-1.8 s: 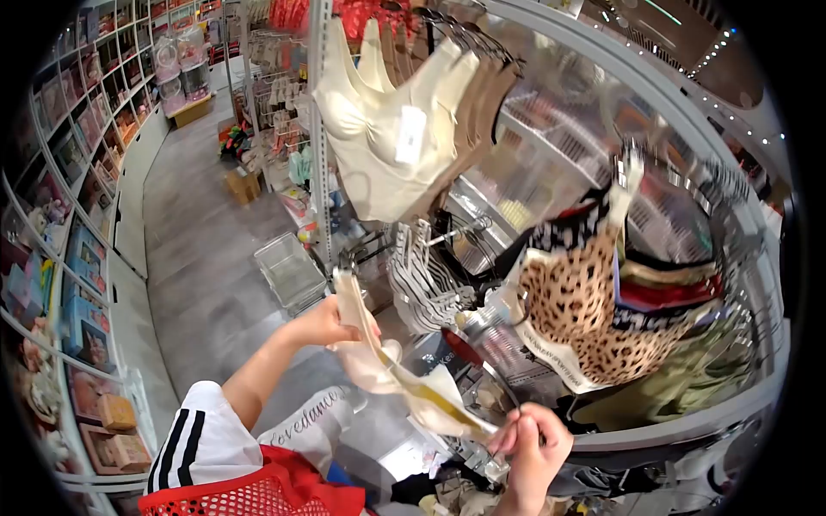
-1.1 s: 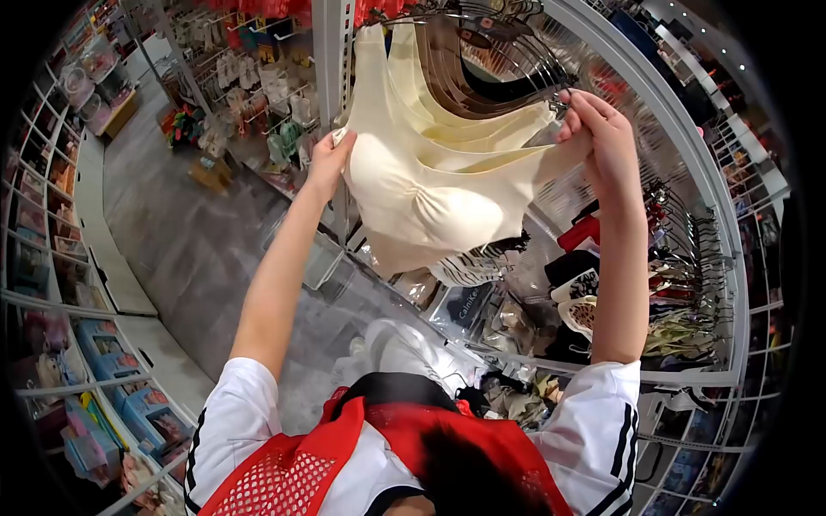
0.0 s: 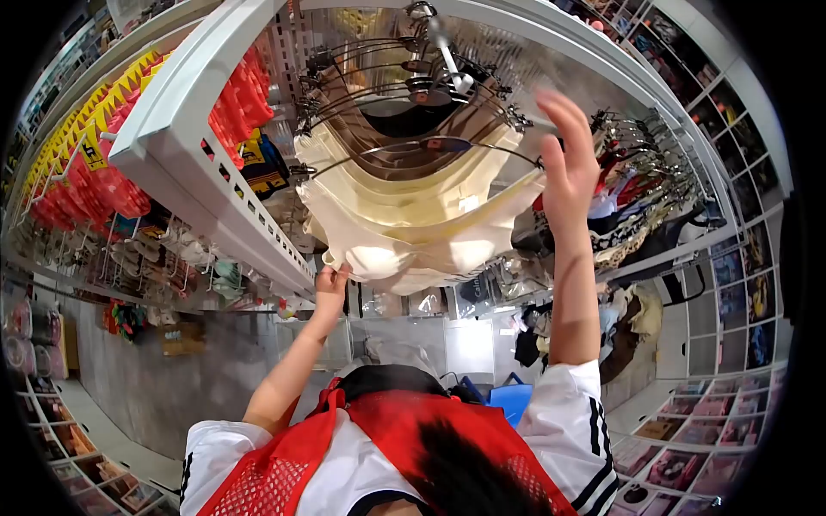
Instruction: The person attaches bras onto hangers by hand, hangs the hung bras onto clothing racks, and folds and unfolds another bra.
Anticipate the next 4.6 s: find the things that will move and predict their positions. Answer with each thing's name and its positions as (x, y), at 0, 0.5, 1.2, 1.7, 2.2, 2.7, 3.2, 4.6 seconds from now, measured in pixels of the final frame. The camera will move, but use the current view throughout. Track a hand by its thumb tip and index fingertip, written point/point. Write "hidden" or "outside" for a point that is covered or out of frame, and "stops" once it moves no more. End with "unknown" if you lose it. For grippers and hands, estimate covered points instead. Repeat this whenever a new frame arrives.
cream bra on hanger: (413, 255) (384, 238) (384, 238) (384, 238) (384, 238) hidden hidden hidden
left hand: (346, 265)/(347, 261) (334, 268)/(329, 255) (503, 357)/(500, 357) (584, 307)/(577, 314) (626, 309)/(621, 310) (654, 247)/(656, 239) (649, 238)/(652, 233) (591, 332)/(598, 328)
right hand: (546, 134)/(539, 104) (522, 149)/(513, 97) (581, 447)/(591, 438) (615, 384)/(618, 379) (646, 370)/(648, 366) (661, 347)/(662, 342) (636, 332)/(636, 328) (594, 364)/(590, 364)

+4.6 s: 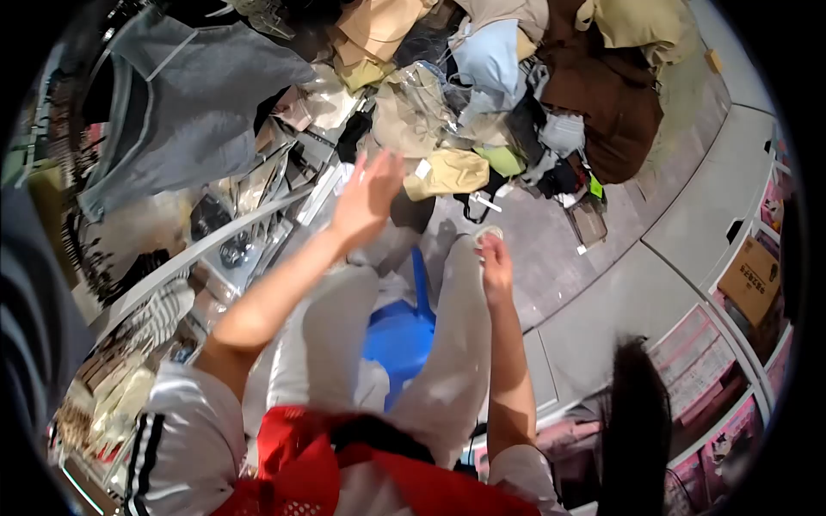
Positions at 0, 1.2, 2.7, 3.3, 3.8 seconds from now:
black bra: (410, 213) (295, 291) (309, 293) (235, 280) (267, 286)
left hand: (380, 199)/(399, 167) (277, 317)/(284, 291) (216, 308)/(223, 304) (229, 285)/(245, 285) (227, 283)/(230, 284)
right hand: (485, 242)/(484, 235) (311, 350)/(296, 349) (353, 325)/(347, 316) (131, 315)/(115, 313) (85, 278)/(80, 277)

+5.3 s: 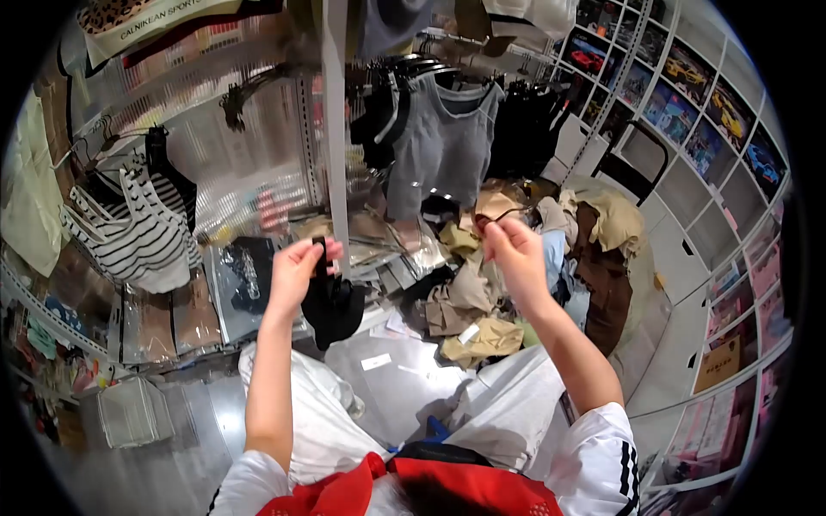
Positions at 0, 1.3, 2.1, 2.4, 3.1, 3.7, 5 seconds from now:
black bra: (332, 307) (486, 370) (493, 383) (464, 408) (480, 345) (415, 265) (459, 280)
dark metal hanger with oval label: (488, 224) (582, 291) (565, 319) (531, 342) (520, 273) (465, 219) (437, 216)
left hand: (320, 245)/(331, 240) (496, 275)/(496, 270) (474, 286)/(472, 278) (450, 274)/(448, 268) (422, 245)/(436, 240) (379, 209)/(392, 206) (358, 209)/(370, 206)
right hand: (489, 226)/(483, 240) (587, 293)/(579, 304) (566, 317)/(560, 331) (533, 347)/(527, 361) (539, 294)/(533, 292) (416, 320)/(407, 291) (528, 247)/(518, 245)

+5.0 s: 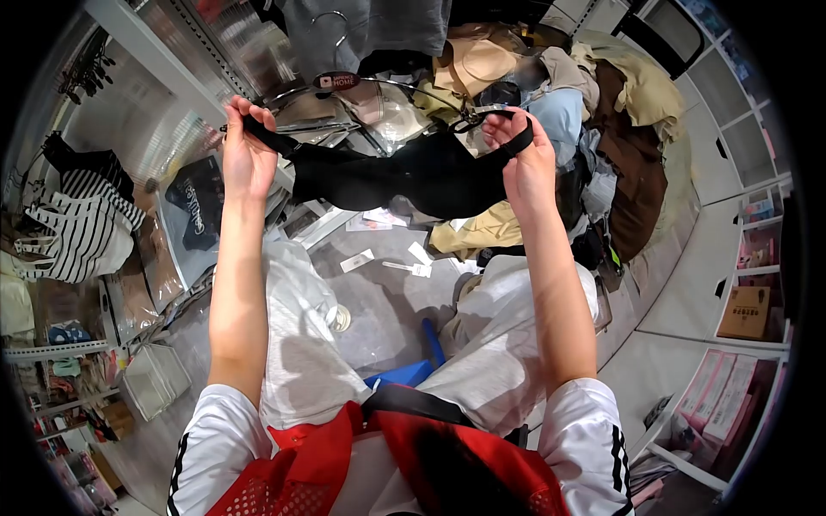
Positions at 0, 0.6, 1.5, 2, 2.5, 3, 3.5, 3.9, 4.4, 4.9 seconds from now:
black bra: (394, 178) (381, 182) (403, 199) (368, 191) (347, 265) (367, 280) (398, 248) (414, 238) (409, 234) (470, 172)
dark metal hanger with oval label: (336, 81) (366, 84) (397, 91) (397, 147) (372, 232) (389, 247) (399, 230) (380, 195) (447, 153) (480, 144)
left hand: (221, 112)/(237, 101) (241, 115)/(259, 105) (274, 115)/(295, 104) (319, 110)/(343, 109) (396, 159)/(403, 181) (420, 181)/(426, 200) (406, 163)/(420, 179) (335, 141)/(352, 141) (372, 139)/(382, 140) (373, 128)/(366, 103)
right hand: (518, 113)/(502, 109) (473, 116)/(480, 96) (543, 94)/(541, 81) (408, 149)/(401, 161) (434, 130)/(434, 123) (425, 154)/(439, 160) (455, 126)/(427, 141) (392, 206)/(386, 181) (443, 136)/(435, 149) (469, 127)/(476, 134)

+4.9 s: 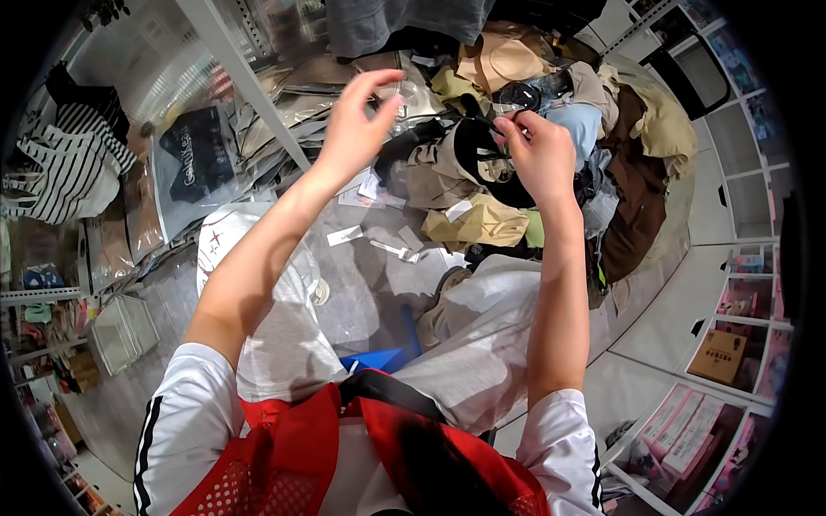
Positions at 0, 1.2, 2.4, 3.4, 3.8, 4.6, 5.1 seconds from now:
black bra: (490, 165) (442, 168) (463, 154) (270, 193) (71, 387) (24, 225) (49, 236)
dark metal hanger with oval label: (506, 139) (521, 96) (457, 26) hidden hidden hidden hidden
left hand: (400, 101)/(398, 74) (408, 90)/(412, 86) (326, 45)/(344, 49) unknown
right hand: (500, 120)/(504, 129) (524, 77)/(520, 94) (565, 102)/(558, 84) (496, 65)/(497, 46) unknown

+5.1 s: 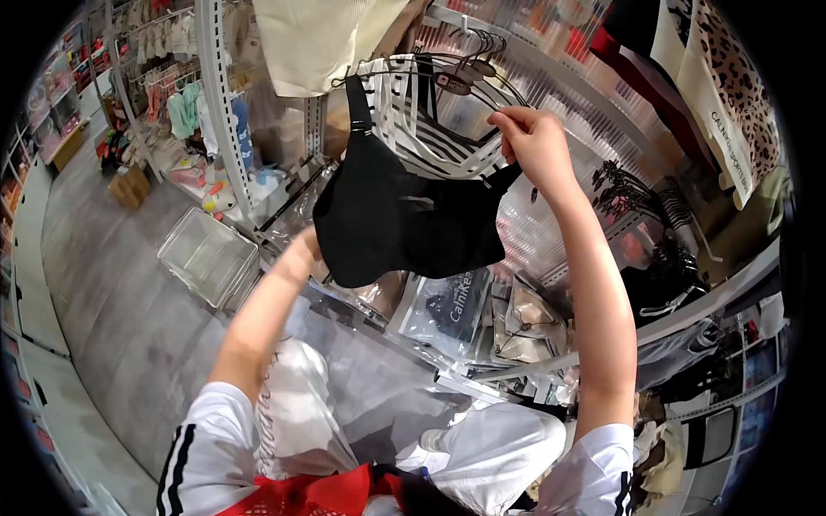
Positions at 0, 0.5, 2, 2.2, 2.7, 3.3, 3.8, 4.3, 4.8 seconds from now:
black bra: (403, 222) (399, 206) (427, 236) (423, 242) (433, 230) (453, 227) (437, 154) (427, 155) (424, 151)
left hand: (360, 208)/(372, 201) (389, 197)/(392, 182) (393, 243)/(401, 233) (391, 244)/(398, 235) (411, 235)/(414, 223) (455, 246)/(460, 257) (519, 166)/(522, 172) (512, 173)/(517, 166) (520, 176)/(520, 166)
right hand: (497, 116)/(493, 121) (501, 121)/(496, 128) (485, 199)/(465, 195) (460, 229)/(446, 218) (497, 211)/(488, 200) (495, 207)/(490, 216) (519, 207)/(543, 179) (531, 191)/(535, 194) (534, 196)/(534, 191)

